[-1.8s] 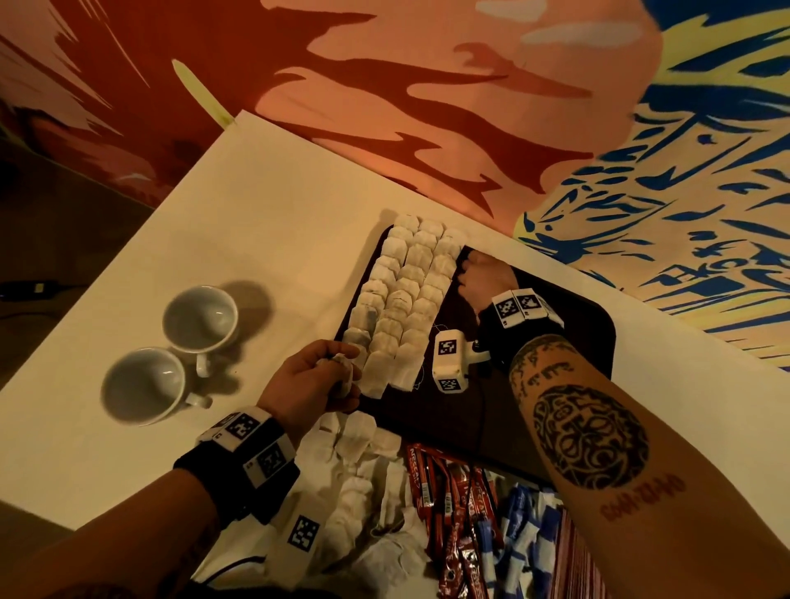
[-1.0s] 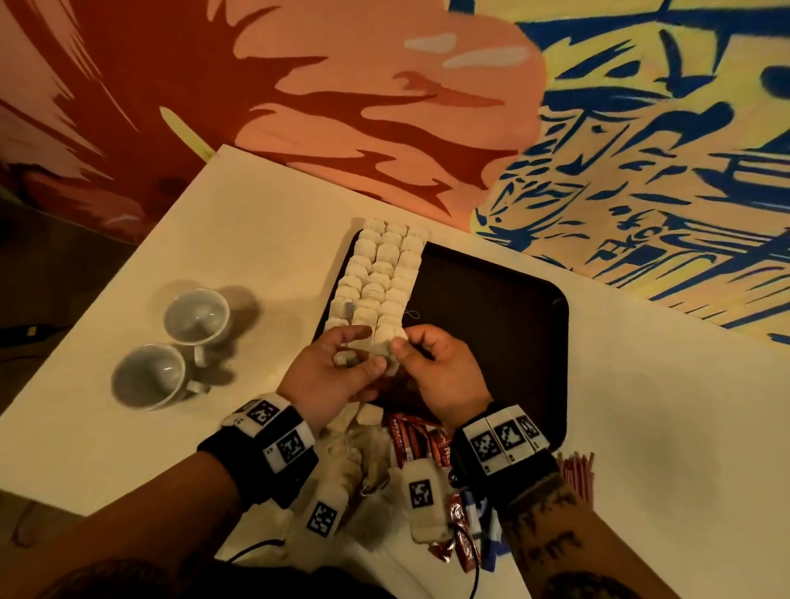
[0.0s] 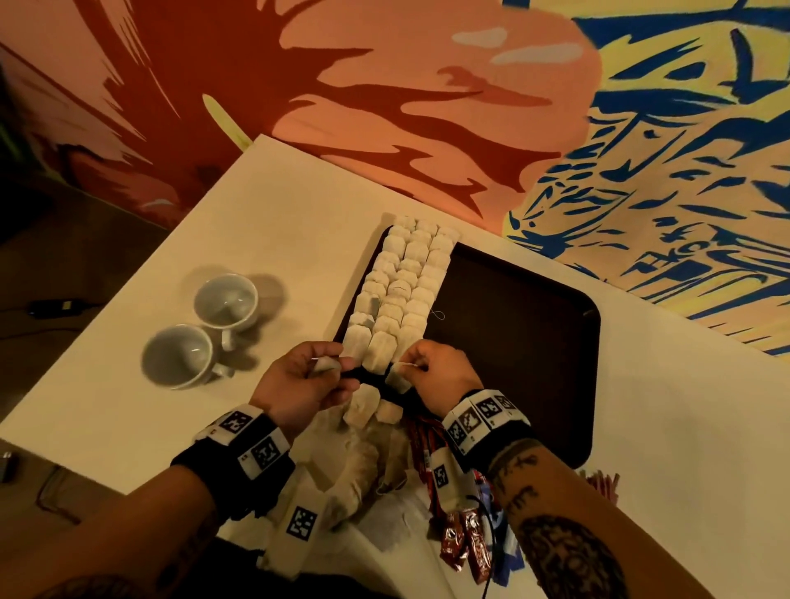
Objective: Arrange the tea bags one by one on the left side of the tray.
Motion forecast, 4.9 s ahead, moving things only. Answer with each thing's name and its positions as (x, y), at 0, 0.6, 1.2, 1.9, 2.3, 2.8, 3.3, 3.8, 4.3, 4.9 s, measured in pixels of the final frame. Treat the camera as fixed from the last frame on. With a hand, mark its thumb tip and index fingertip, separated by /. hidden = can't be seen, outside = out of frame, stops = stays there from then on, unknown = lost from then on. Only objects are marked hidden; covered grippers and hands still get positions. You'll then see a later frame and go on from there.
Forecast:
white tea bag: (400, 377) (399, 367) (403, 357) (403, 365) stops
white tea bag: (326, 366) (327, 359) (332, 354) (368, 321) (366, 328) (377, 377) (354, 353) (352, 346) (354, 339) (358, 350)
left hand: (335, 369)/(341, 352) (340, 363)/(338, 356) (350, 360)/(349, 353) (389, 336)/(371, 300) (375, 331)/(375, 308) (372, 381)/(358, 334) (312, 374)/(315, 361) (309, 368)/(314, 351) (308, 363)/(311, 347) (337, 423)/(335, 372)
right hand: (400, 363)/(401, 363) (402, 348)/(402, 336) (396, 359)/(410, 340) (389, 322)/(387, 326) (379, 328)/(380, 316) (367, 381)/(369, 375) (353, 349)/(353, 348) (356, 347)/(355, 333) (354, 347)/(366, 321) (418, 406)/(428, 394)

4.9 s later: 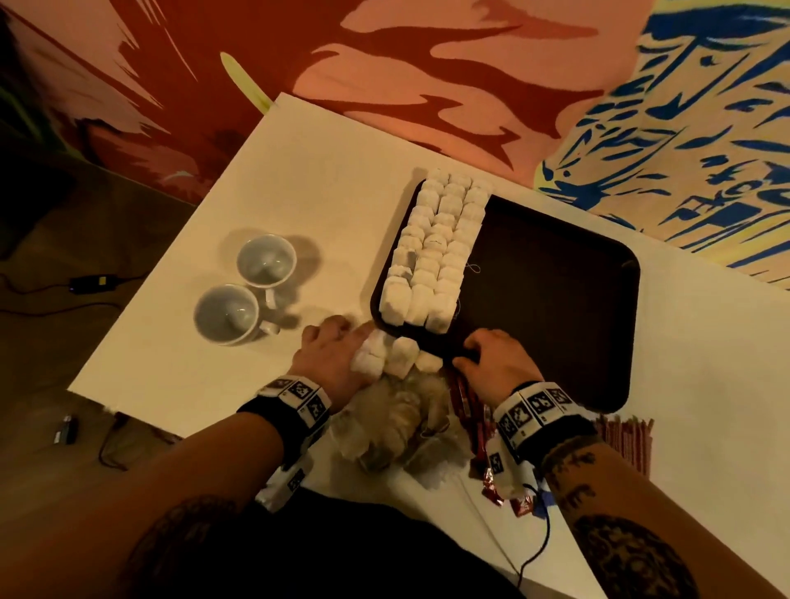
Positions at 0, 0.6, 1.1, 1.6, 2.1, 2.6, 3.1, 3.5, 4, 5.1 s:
white tea bag: hidden hidden (383, 354) (372, 316) (398, 315) (418, 306) (437, 298) (453, 276) (496, 238) (491, 211)
left hand: (379, 373)/(372, 326) (378, 351)/(370, 350) (400, 366)/(381, 348) (387, 334)/(397, 322) (425, 345)/(423, 319) (368, 312)/(363, 321) (436, 296)/(429, 296) (448, 278)/(447, 282) (418, 254)/(429, 259) (397, 248)/(410, 250)
right hand: (455, 356)/(463, 345) (472, 353)/(465, 351) (472, 355)/(464, 354) (462, 336)/(454, 332) (408, 325)/(405, 310) (411, 351)/(399, 340) (437, 295)/(440, 293) (461, 269)/(457, 266) (501, 222)/(501, 224) (489, 196)/(499, 189)

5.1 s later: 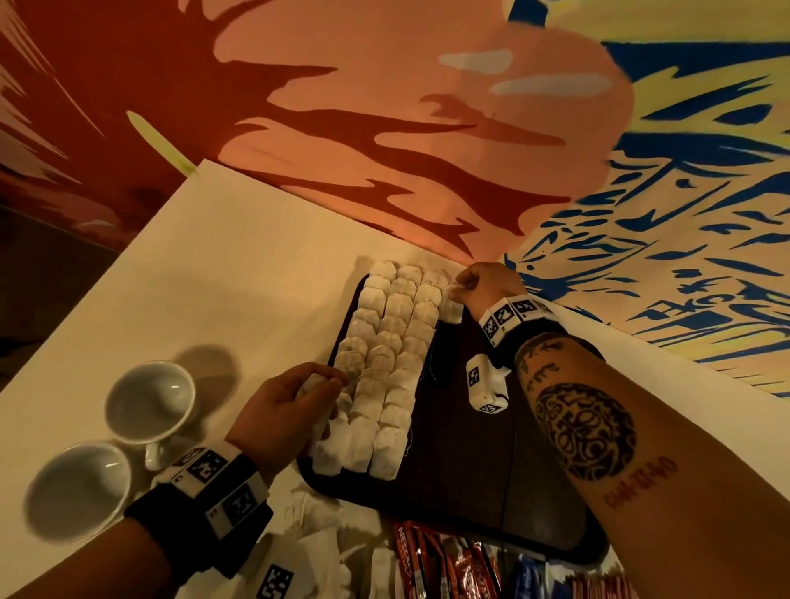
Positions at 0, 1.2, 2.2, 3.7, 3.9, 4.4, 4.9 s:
white tea bag: hidden (429, 451) (421, 427) (445, 321) stops
white tea bag: hidden hidden hidden (340, 387) (340, 386) (348, 390) (424, 444)
left hand: (333, 381)/(349, 385) (454, 456)/(431, 397) (415, 418)/(409, 403) (347, 382)/(350, 388) (348, 382)/(349, 388) (351, 378)/(354, 387) (422, 422)/(415, 419)
right hand: (449, 293)/(460, 283) (425, 428)/(426, 423) (433, 421)/(433, 409) (448, 311)/(460, 313) (451, 309)/(471, 311) (461, 308)/(470, 312) (429, 405)/(425, 416)

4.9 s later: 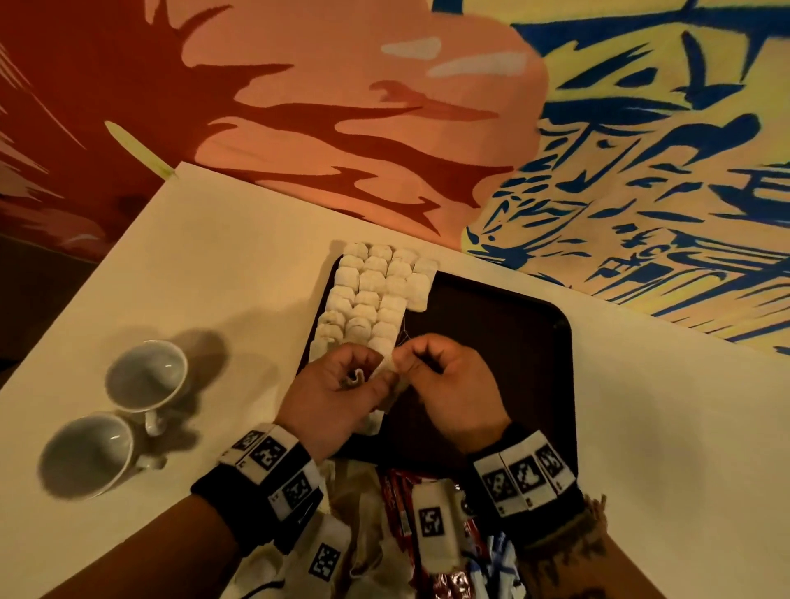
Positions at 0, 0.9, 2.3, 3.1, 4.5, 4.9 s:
white tea bag: (386, 374) (415, 358) (416, 308) (417, 300) stops
white tea bag: hidden hidden hidden (399, 426) (412, 370) (412, 329)
left hand: (391, 369)/(386, 367) (316, 360)/(323, 367) (319, 352)/(328, 360) (406, 373)/(424, 390) (340, 372)/(345, 363) (328, 353)/(334, 346)
right hand: (396, 353)/(392, 361) (413, 345)/(419, 344) (416, 302)/(438, 300) (402, 404)/(403, 410) (413, 358)/(413, 363) (414, 319)/(421, 315)

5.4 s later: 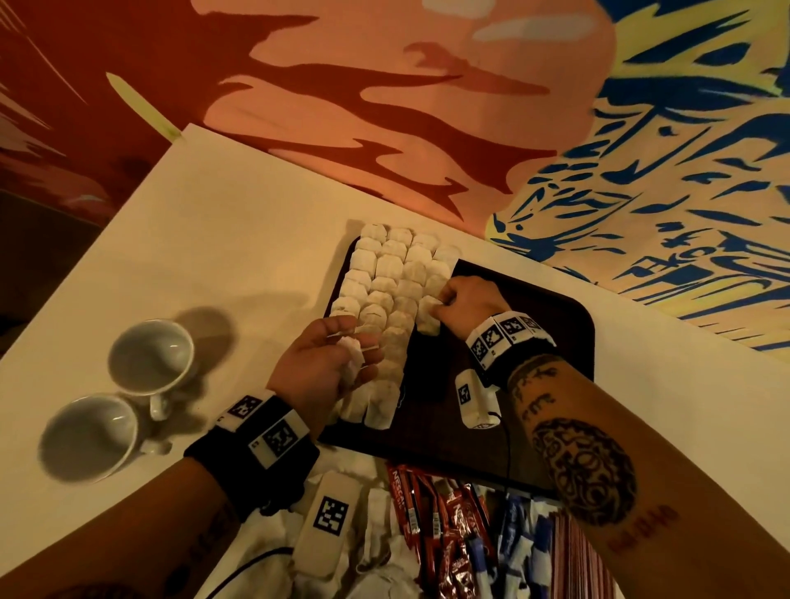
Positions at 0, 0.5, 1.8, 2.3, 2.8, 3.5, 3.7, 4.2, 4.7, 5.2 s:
white tea bag: (351, 353) (387, 341) (423, 336) (425, 332) stops
white tea bag: hidden hidden hidden hidden hidden hidden hidden hidden (262, 461) (272, 489)
left hand: (346, 360)/(359, 326) (387, 358)/(386, 308) (310, 376)/(318, 341) (303, 382)/(315, 341) (302, 380)/(312, 341) (280, 395)/(287, 370) (285, 455)/(284, 439) (326, 543)/(337, 463) (279, 525)/(268, 472) (291, 517)/(306, 495)
right hand: (431, 305)/(440, 302) (396, 342)/(398, 347) (424, 330)/(437, 328) (441, 310)/(454, 311) (452, 292)/(444, 284) (448, 335)/(447, 324) (421, 430)/(429, 417) (430, 438)/(431, 425) (425, 442)/(427, 426) (429, 429)/(419, 418)

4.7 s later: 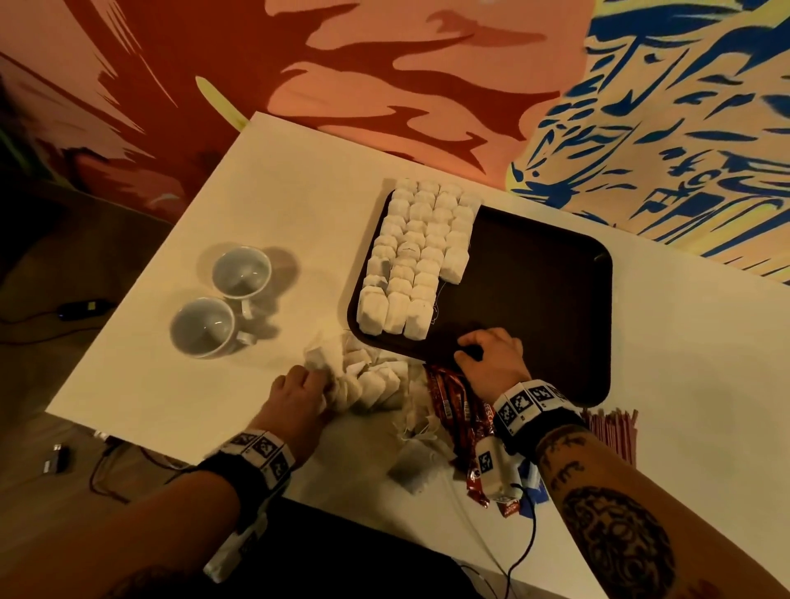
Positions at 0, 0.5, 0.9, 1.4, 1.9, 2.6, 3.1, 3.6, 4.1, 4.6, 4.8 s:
white tea bag: (323, 361) (335, 337) (407, 289) (437, 286) (451, 278) (463, 314) (450, 268) (449, 264) stops
white tea bag: hidden hidden hidden (406, 288) (413, 284) (370, 291) (360, 283) (364, 277) (384, 273) (422, 287) (430, 303)
left hand: (338, 409)/(327, 373) (352, 361)/(361, 354) (427, 325)/(424, 319) (425, 280)/(433, 281) (451, 294)/(447, 282) (384, 289)/(387, 294) (371, 280)/(381, 285) (375, 272)/(385, 278) (397, 271)/(403, 278) (430, 291)/(431, 298) (427, 309)/(428, 312)
right hand: (456, 350)/(458, 341) (458, 334)/(450, 328) (406, 289)/(408, 288) (444, 280)/(441, 288) (447, 275)/(454, 290) (457, 314)/(459, 313) (451, 267)/(457, 266) (462, 257)/(476, 258) (467, 254)/(469, 257) (429, 276)/(430, 277) (439, 296)/(436, 295)

